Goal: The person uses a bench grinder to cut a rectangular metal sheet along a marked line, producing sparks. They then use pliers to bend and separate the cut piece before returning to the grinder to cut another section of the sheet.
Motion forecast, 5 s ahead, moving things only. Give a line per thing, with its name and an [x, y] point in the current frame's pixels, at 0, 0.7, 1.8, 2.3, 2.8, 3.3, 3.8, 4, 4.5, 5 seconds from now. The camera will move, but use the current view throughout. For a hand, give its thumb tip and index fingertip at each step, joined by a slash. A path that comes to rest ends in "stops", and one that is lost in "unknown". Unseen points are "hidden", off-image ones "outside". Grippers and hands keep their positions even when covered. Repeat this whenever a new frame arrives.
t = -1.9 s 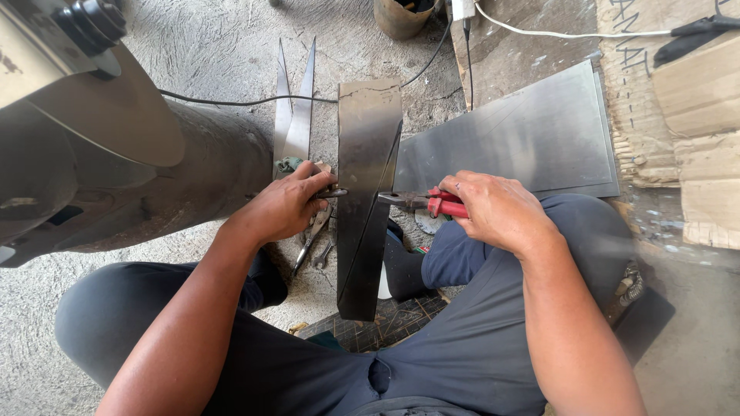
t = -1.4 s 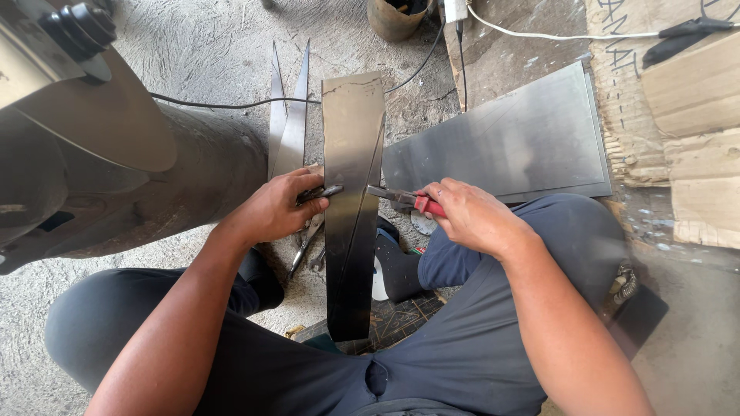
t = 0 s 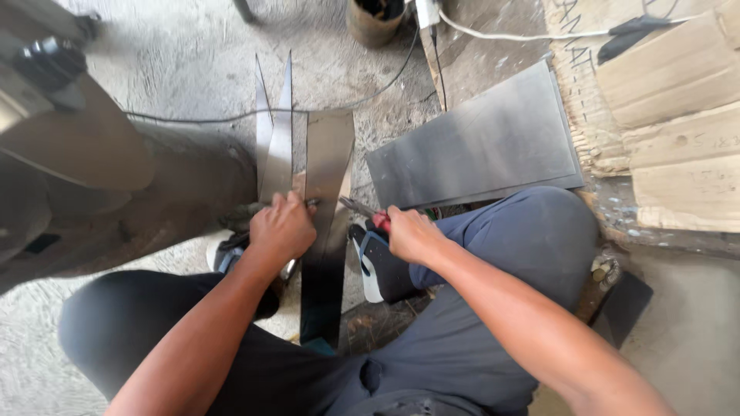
red-handled pliers: [372, 216] [370, 222] [355, 225] [376, 198] [361, 190] [370, 202] [355, 223] [353, 221] [344, 215] [359, 210]
pliers with green wrapped handles: [272, 208] [286, 215] [278, 227] [279, 202] [298, 200] [260, 190] [291, 233] [292, 240] [254, 252] [267, 256]
triangular steel sheet piece: [325, 185] [309, 159] [310, 177] [287, 139] [315, 119] [324, 136] [358, 182] [350, 194] [274, 162] [274, 162]
triangular steel sheet piece: [330, 266] [333, 259] [342, 266] [343, 242] [340, 254] [346, 216] [360, 171] [355, 172] [325, 219] [335, 216]
left hand: [316, 205]/[295, 200] [306, 218]/[287, 221] [312, 230]/[303, 217] [282, 159]/[283, 200] [305, 153]/[323, 201] [322, 189]/[306, 181] [341, 238]/[334, 196] [339, 239]/[336, 190] [291, 247]/[282, 210] [297, 251]/[297, 230]
right hand: [390, 226]/[388, 211] [383, 232]/[382, 219] [374, 240]/[374, 226] [387, 205]/[378, 196] [349, 211]/[340, 196] [392, 220]/[398, 206] [366, 247]/[375, 227] [359, 238]/[375, 213] [357, 225]/[358, 204] [373, 226]/[372, 202]

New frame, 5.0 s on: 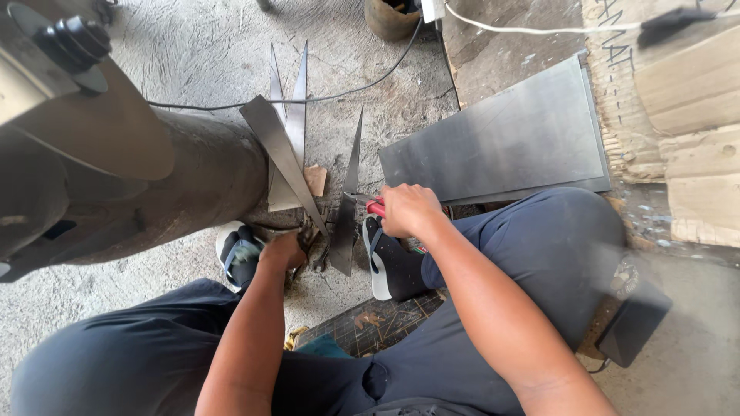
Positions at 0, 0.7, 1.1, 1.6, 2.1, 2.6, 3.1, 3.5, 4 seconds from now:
red-handled pliers: [371, 206] [379, 208] [386, 203] [387, 212] [403, 237] [414, 202] [407, 215] [401, 213] [398, 213]
triangular steel sheet piece: [281, 154] [281, 154] [281, 154] [295, 146] [286, 142] [278, 187] [310, 153] [310, 141] [310, 141]
triangular steel sheet piece: [347, 211] [355, 191] [361, 168] [363, 177] [364, 221] [381, 201] [378, 214] [374, 202] [375, 180]
left hand: [307, 245]/[308, 223] [315, 170]/[305, 168] [305, 158]/[298, 153] [317, 151]/[322, 163] [311, 167]/[277, 153] [280, 199]/[265, 176] [290, 173]/[307, 174] [325, 194]/[349, 173] [312, 205]/[268, 175]
right hand: [385, 222]/[385, 199] [399, 231]/[400, 211] [400, 227]/[406, 208] [405, 233]/[406, 217] [435, 258]/[418, 230] [434, 223]/[434, 207] [429, 234]/[427, 217] [421, 233]/[421, 218] [418, 235]/[419, 219]

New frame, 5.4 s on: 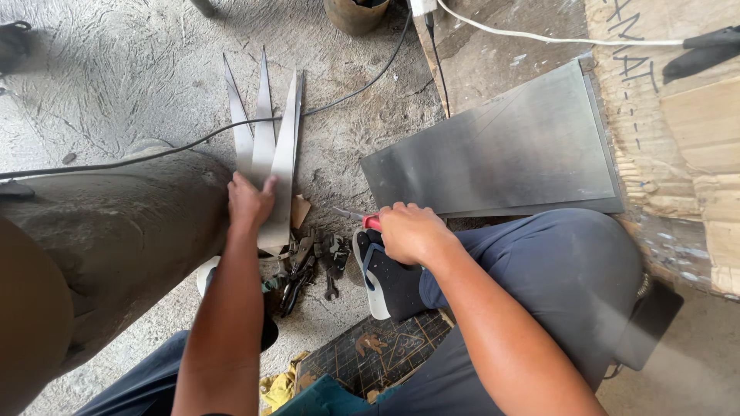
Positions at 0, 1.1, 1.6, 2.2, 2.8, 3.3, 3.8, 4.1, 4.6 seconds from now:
red-handled pliers: [367, 220] [345, 218] [303, 257] stops
dark metal plate with cutouts: hidden hidden [307, 226] [201, 228] [174, 237] [167, 246] [165, 251] stops
left hand: [291, 160]/[236, 150] [301, 269]/[298, 260] [320, 260]/[326, 248] [246, 239]/[239, 222] [249, 266]/[210, 308] [237, 274]/[230, 270] [232, 277]/[233, 262] [228, 284]/[229, 260] [223, 273]/[227, 260]
right hand: [391, 236]/[391, 223] [349, 245]/[346, 202] [297, 180]/[285, 190] [178, 195]/[203, 200] [140, 183]/[190, 202] [126, 189]/[177, 207] [114, 197]/[171, 214] [111, 201]/[167, 219] [109, 191]/[148, 199]

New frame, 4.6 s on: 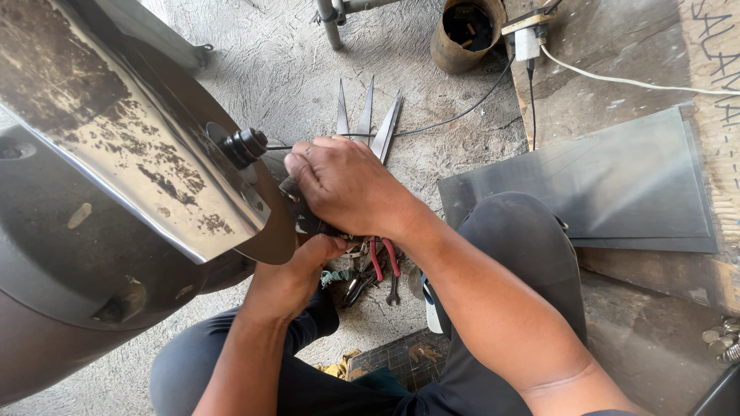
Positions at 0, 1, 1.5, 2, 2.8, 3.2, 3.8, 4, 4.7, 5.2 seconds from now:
dark metal plate with cutouts: [301, 211] [305, 220] [304, 221] [305, 224] [306, 220] [305, 220] [310, 211] [308, 214] [302, 234] [303, 237]
left hand: [333, 241]/[336, 232] [343, 249]/[343, 233] [340, 253]/[342, 235] [340, 255]/[340, 238] [343, 249]/[346, 241] [342, 249]/[348, 239] [350, 245]/[351, 238] [348, 247]/[345, 238] [337, 261]/[341, 254] [341, 263]/[342, 254]
right hand: [289, 157]/[300, 170] [285, 159]/[304, 180] [283, 159]/[300, 183] [285, 158]/[302, 183] [287, 156]/[299, 174] [289, 157]/[306, 183] [298, 138]/[310, 164] [291, 141]/[305, 167] [276, 149]/[292, 173] [277, 148]/[293, 174]

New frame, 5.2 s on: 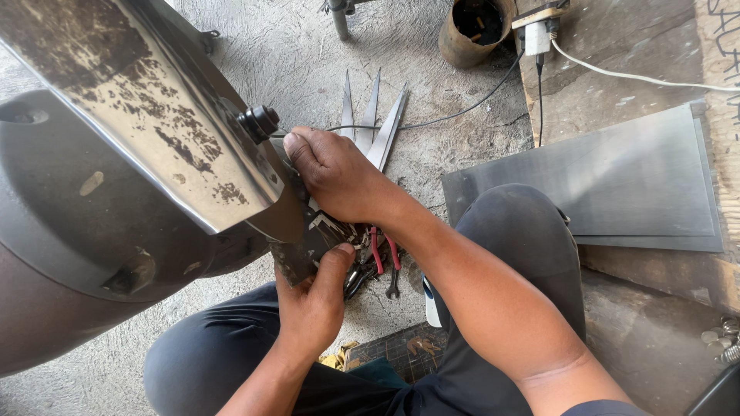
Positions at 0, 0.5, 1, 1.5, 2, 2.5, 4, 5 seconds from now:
dark metal plate with cutouts: [308, 224] [308, 223] [308, 225] [313, 222] [313, 222] [313, 220] [314, 198] [310, 218]
left hand: [344, 252]/[346, 242] [344, 251]/[346, 244] [345, 248]/[348, 244] [347, 247]/[351, 249] [347, 247]/[353, 249] [348, 245]/[352, 249] [346, 233]/[348, 233] [340, 246]/[348, 252]
right hand: [284, 134]/[299, 162] [284, 135]/[297, 161] [285, 134]/[298, 163] [285, 133]/[299, 159] [286, 133]/[297, 161] [285, 130]/[295, 157] [302, 121]/[306, 150] [289, 128]/[296, 156]

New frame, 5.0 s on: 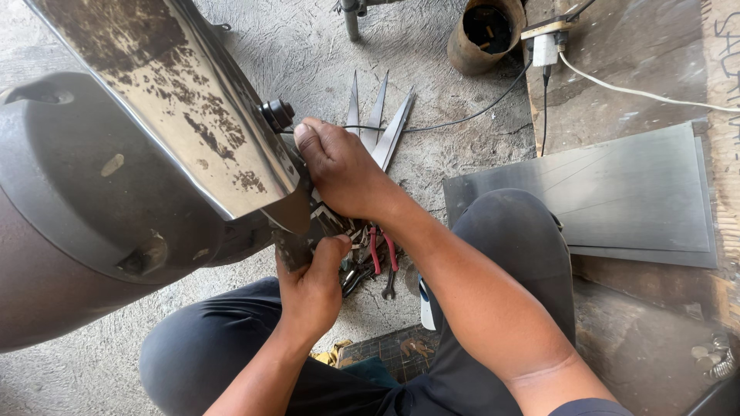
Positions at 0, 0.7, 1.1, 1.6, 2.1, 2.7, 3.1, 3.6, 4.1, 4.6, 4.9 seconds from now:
dark metal plate with cutouts: [313, 214] [318, 207] [320, 200] [318, 197] [317, 190] [318, 189] [314, 211] [316, 209] [318, 205] [317, 212] [319, 193]
left hand: [342, 243]/[349, 250] [343, 234]/[346, 245] [347, 225]/[350, 233] [342, 228]/[345, 231] [346, 226]/[346, 235] [341, 220]/[343, 230] [344, 242]/[347, 250] [347, 239]/[352, 246] [349, 239]/[350, 242] [348, 247]/[351, 246] [350, 232]/[351, 231]
right hand: [298, 124]/[302, 153] [301, 118]/[303, 146] [309, 114]/[308, 142] [306, 114]/[309, 144] [311, 114]/[313, 144] [312, 110]/[314, 138] [297, 122]/[298, 150] [301, 120]/[303, 148] [301, 115]/[305, 145] [300, 119]/[301, 143] [309, 112]/[315, 140]

